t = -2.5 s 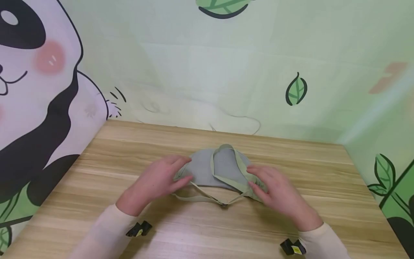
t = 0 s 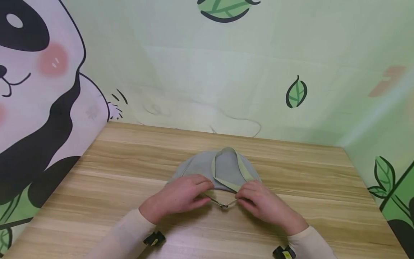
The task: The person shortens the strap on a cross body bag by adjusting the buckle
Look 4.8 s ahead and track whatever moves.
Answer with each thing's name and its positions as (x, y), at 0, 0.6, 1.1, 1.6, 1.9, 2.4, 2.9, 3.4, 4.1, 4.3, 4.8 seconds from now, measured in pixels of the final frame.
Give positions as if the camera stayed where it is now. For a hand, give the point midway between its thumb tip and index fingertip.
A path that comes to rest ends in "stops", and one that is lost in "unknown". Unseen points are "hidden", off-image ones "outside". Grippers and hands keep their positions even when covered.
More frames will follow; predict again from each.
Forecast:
right hand: (232, 195) (233, 191) (233, 187) (234, 183) (233, 183) (228, 200) (226, 212) (227, 209) (231, 193) (231, 189) (229, 185)

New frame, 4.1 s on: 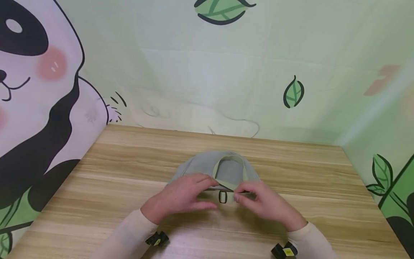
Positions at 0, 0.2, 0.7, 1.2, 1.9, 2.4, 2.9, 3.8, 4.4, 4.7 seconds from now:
left hand: (214, 190) (215, 187) (216, 186) (217, 183) (214, 180) stops
right hand: (230, 194) (230, 189) (229, 185) (226, 182) (223, 178) (221, 177) (218, 177) (222, 175) (220, 176) (219, 178)

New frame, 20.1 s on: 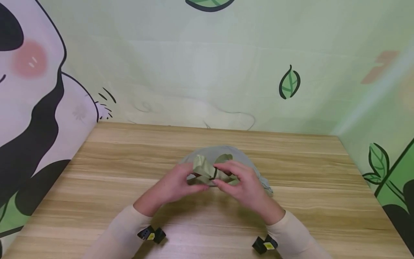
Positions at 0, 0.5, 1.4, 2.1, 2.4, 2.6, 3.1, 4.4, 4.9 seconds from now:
left hand: (208, 177) (206, 180) (187, 179) (178, 181) (175, 179) (171, 178) (174, 178) (204, 174) (208, 173)
right hand: (211, 171) (211, 172) (219, 172) (221, 174) (224, 174) (226, 172) (223, 172) (218, 173) (217, 174)

